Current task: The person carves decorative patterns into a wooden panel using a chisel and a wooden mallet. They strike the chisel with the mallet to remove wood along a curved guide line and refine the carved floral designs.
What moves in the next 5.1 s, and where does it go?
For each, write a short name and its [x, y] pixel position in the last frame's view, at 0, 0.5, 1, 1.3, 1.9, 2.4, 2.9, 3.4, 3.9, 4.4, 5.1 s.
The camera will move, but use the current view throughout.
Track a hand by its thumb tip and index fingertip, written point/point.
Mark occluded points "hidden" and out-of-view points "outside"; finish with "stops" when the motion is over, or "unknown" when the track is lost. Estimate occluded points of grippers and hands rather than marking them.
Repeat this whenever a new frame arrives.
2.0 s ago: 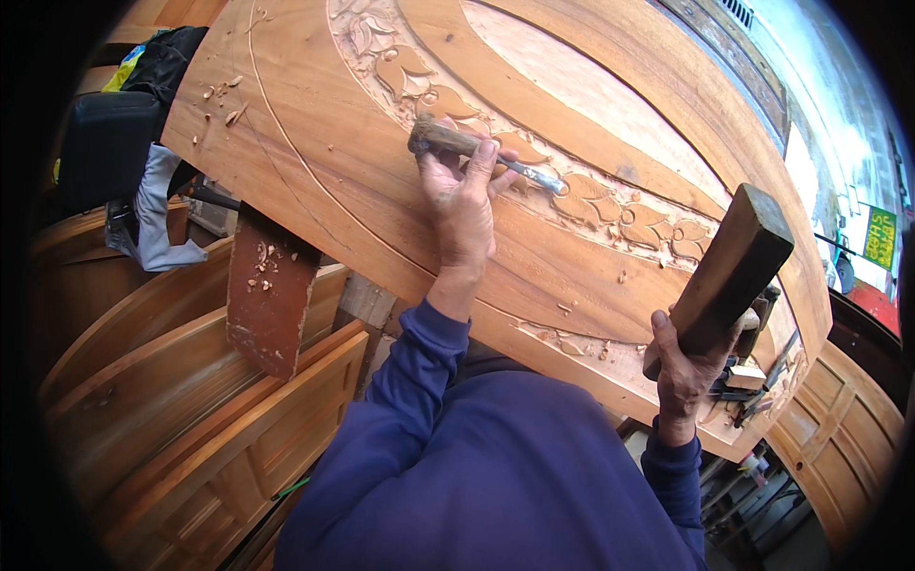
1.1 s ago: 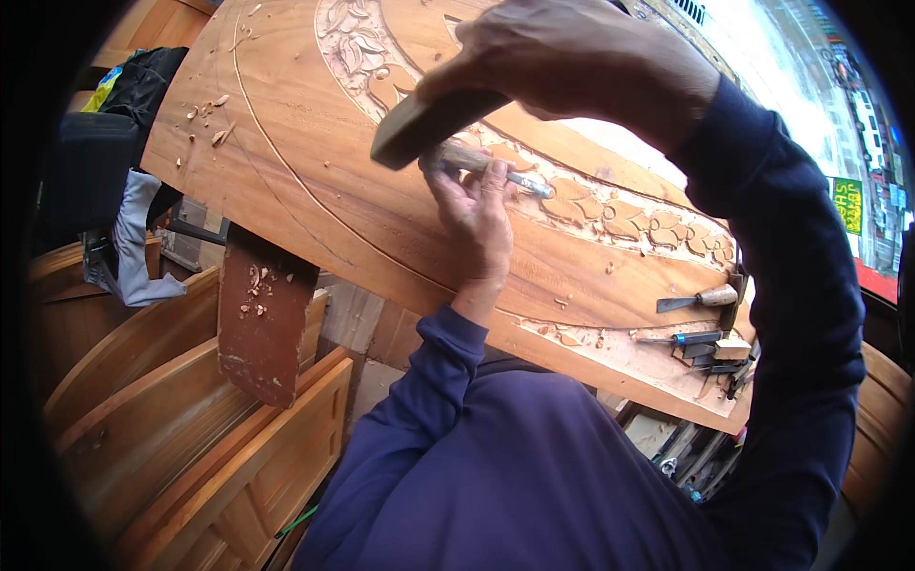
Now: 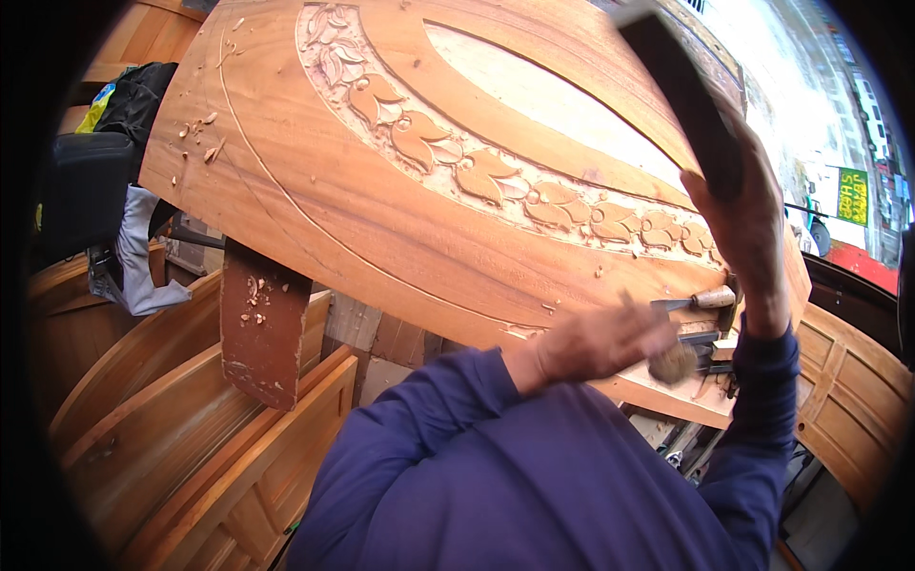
dark wooden block mallet: [689, 103] [695, 272] [735, 185] [595, 65] [597, 84] [695, 184] [719, 349] [602, 398] [511, 354] [527, 345] [508, 384]
wood-handled gouge with shiny narrow blade: [661, 347] [532, 118] [547, 126] [544, 127] [547, 134] [504, 188] [542, 284] [524, 265] stops
left hand: [635, 311]/[648, 297] [540, 62]/[546, 83] [560, 76]/[562, 95] [567, 83]/[566, 96] [566, 91]/[571, 98] [504, 218]/[527, 171] [561, 321]/[572, 309] [510, 309]/[523, 306] [504, 303]/[522, 303] [521, 299]/[530, 289] [525, 298]/[527, 282]
right hand: [693, 176]/[711, 104] [656, 309]/[694, 277] [694, 217]/[728, 181] [653, 107]/[632, 48] [656, 124]/[651, 57] [676, 248]/[707, 186] [633, 359]/[664, 332] [524, 405]/[565, 400] [509, 370]/[554, 379] [515, 364]/[564, 375] [523, 347]/[574, 355]

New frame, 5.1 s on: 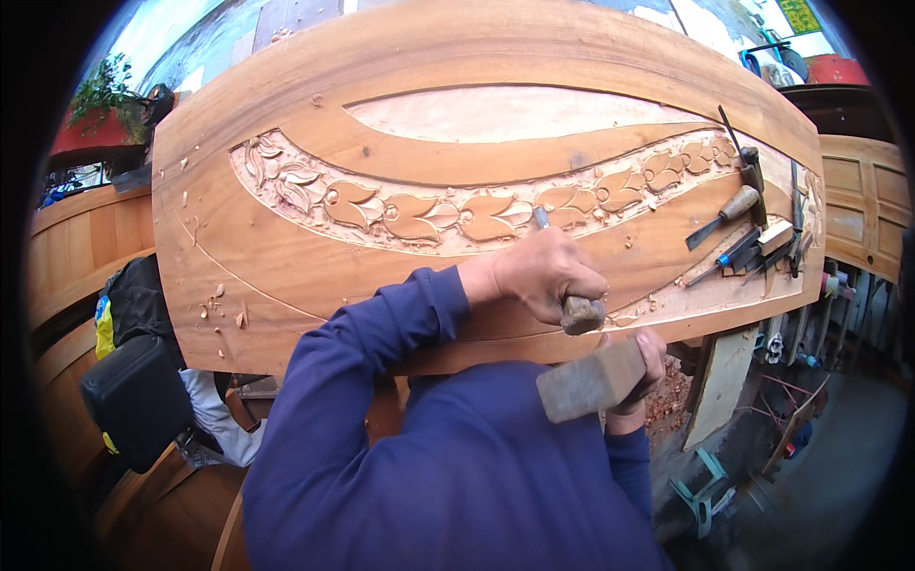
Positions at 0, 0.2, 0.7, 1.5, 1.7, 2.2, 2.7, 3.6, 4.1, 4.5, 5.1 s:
dark wooden block mallet: [596, 381] [641, 319] [710, 310] [749, 320] [758, 316] [749, 307] [751, 325] [756, 269] [739, 212] [785, 236] [737, 145]
wood-handled gouge with shiny narrow blade: [563, 271] [543, 177] [482, 208] [697, 201] stops
black-handled narrow chisel with blue collar: [725, 258] [725, 258] [725, 258] [747, 248] [736, 273] [644, 267] [634, 260] [627, 245] [620, 222] [625, 210] [608, 195]
left hand: [576, 306]/[571, 294] [559, 184]/[549, 194] [535, 202]/[528, 184] [725, 253]/[732, 239] [725, 274]/[736, 247] [659, 271]/[655, 222] [679, 292]/[648, 259] [678, 266]/[639, 236] [677, 234]/[637, 212] [694, 204]/[647, 192] [670, 178]/[628, 162]
right hand: [594, 342]/[640, 331] [619, 325]/[668, 317] [652, 333]/[677, 322] [713, 330]/[720, 322] [723, 328]/[728, 319] [702, 330]/[723, 298] [698, 348]/[722, 317] [702, 313]/[730, 283] [709, 278]/[738, 243] [733, 270]/[759, 236] [726, 221]/[753, 168]

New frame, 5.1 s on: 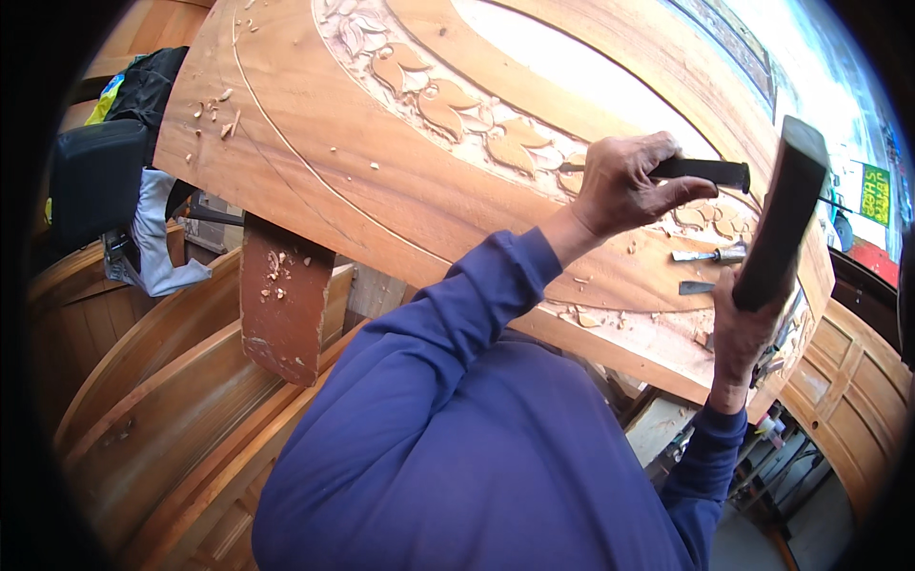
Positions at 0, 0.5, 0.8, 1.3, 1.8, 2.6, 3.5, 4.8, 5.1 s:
dark wooden block mallet: [781, 217] [812, 238] [840, 279] [851, 246] [770, 195] [728, 253] [839, 184] hidden [569, 36]
black-handled narrow chisel with blue collar: [658, 168] [673, 127] [665, 125] [639, 101] [553, 69] [482, 185] [481, 155] [529, 102] [541, 111]
left hand: [713, 200]/[680, 167] [718, 130]/[693, 142] [708, 128]/[692, 135] [679, 97]/[661, 107] [547, 5]/[570, 27] [427, 149]/[457, 181] [439, 101]/[465, 142] [534, 40]/[538, 92] [581, 62]/[563, 104]
right hand: [736, 279]/[786, 242] [750, 279]/[801, 262] [783, 284]/[831, 281] [826, 229]/[857, 198] [728, 260]/[782, 214] [682, 312]/[725, 268] [785, 210]/[849, 146] unknown

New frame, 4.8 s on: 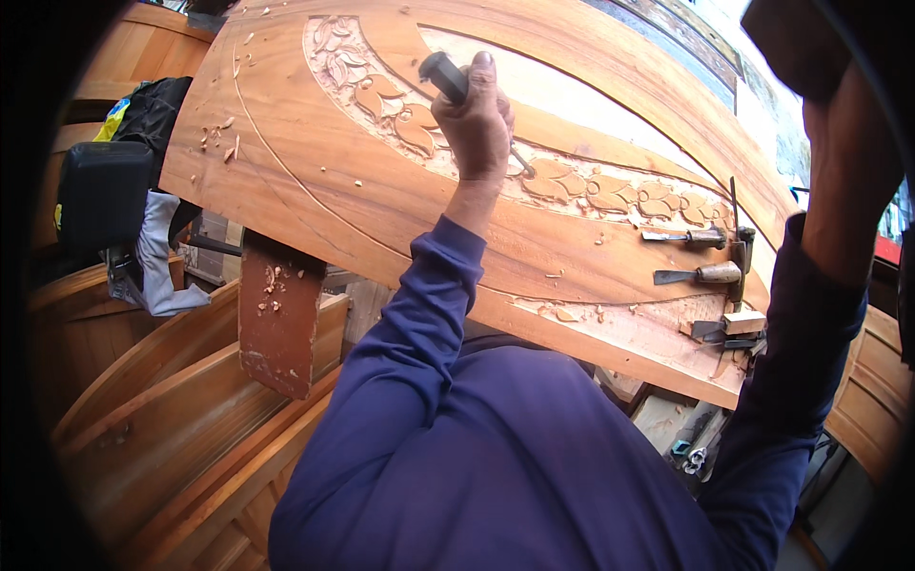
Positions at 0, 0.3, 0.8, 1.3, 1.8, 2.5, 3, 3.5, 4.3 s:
dark wooden block mallet: [815, 36] [491, 51] [715, 76] [648, 47] [583, 29] [823, 133] [636, 82] [789, 138] [739, 247]
black-handled narrow chisel with blue collar: [479, 114] [490, 121] [491, 97] [511, 95] [527, 100] [565, 101] [556, 118] [547, 96] [417, 66]
left hand: [477, 61]/[486, 105] [518, 74]/[508, 112] [496, 40]/[497, 80] [543, 44]/[525, 86] [564, 67]/[548, 99] [614, 81]/[587, 103] [602, 111]/[575, 133] [601, 78]/[586, 104] [417, 13]/[431, 52]
right hand: [715, 54]/outside [611, 67]/outside [689, 139]/[726, 68] unknown

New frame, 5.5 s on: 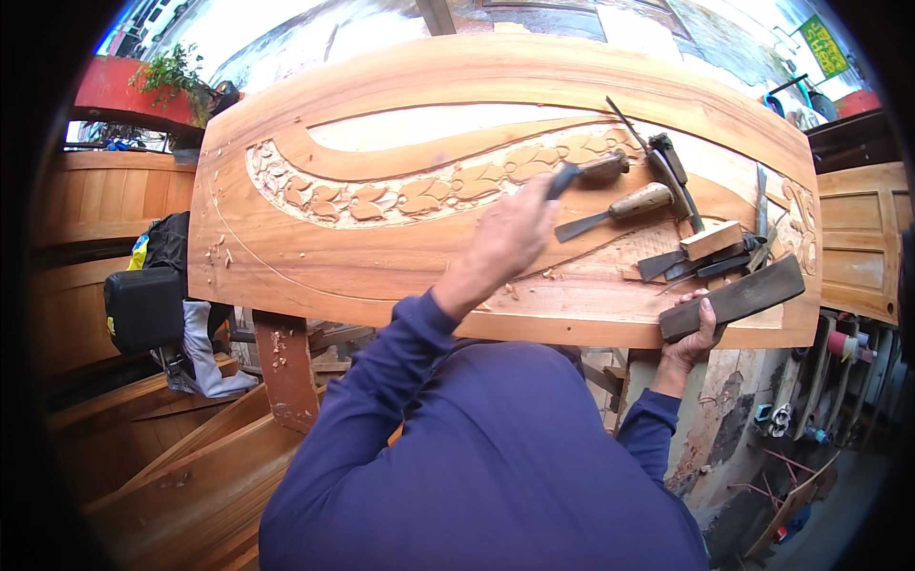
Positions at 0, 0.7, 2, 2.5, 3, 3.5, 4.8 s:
dark wooden block mallet: [733, 300] [730, 304] [743, 301] [730, 226] [667, 155] [661, 157] [377, 124]
black-handled narrow chisel with blue collar: [550, 193] [598, 196] stops
wide flat chisel with pale wooden handle: [615, 211] [615, 211] [347, 251] [345, 221] [378, 246] [379, 240] [369, 193]
left hand: [559, 209]/[556, 184] [635, 224]/[624, 167] [348, 240]/[355, 214] [324, 204]/[324, 208] [370, 230]/[358, 240] [370, 220]/[361, 231] [369, 163]/[362, 170]
right hand: [704, 302]/[705, 291] [704, 305]/[719, 283] [725, 302]/[717, 294] [693, 246]/[722, 209] [635, 195]/[652, 150] [629, 197]/[646, 153] [465, 105]/[397, 80]

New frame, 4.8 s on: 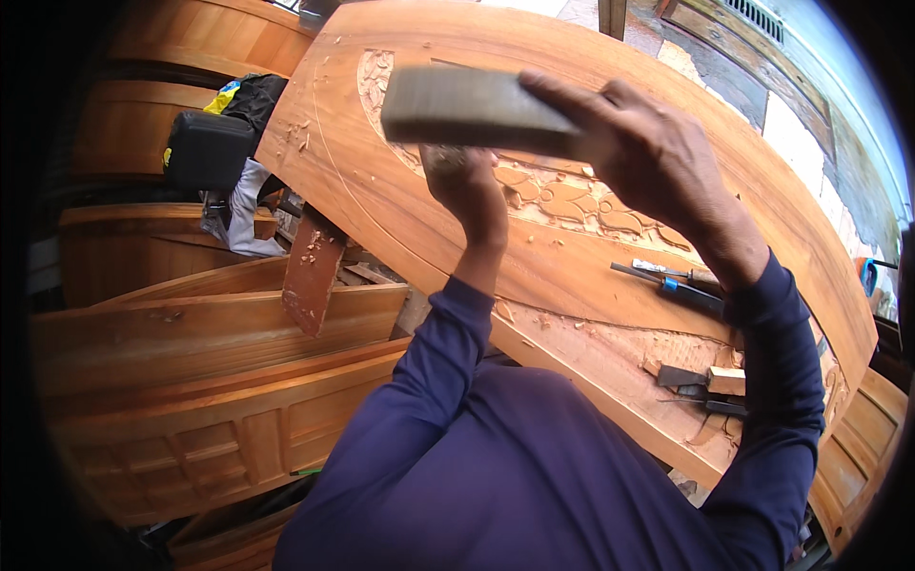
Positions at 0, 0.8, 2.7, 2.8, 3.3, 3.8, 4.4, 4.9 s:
dark wooden block mallet: [493, 114] [682, 36] [497, 167] [499, 157] [724, 147] [482, 167] [776, 160] [440, 153]
wide flat chisel with pale wooden handle: [460, 164] [466, 203] [486, 181] [488, 177] [473, 173] [487, 184] [473, 170] [492, 179]
left hand: [474, 137]/[464, 138] [471, 175]/[456, 184] [518, 163]/[508, 150] [516, 153]/[511, 146] [495, 151]/[481, 158] [526, 179]/[523, 172] [505, 154]/[489, 159] [528, 180]/[520, 163]
right hand: [594, 137]/[534, 81] [706, 22]/outside [602, 184]/[525, 139] [610, 186]/[540, 135] [650, 180]/[724, 83] [593, 200]/[506, 163] [683, 132]/[779, 57] [567, 202]/[463, 175]

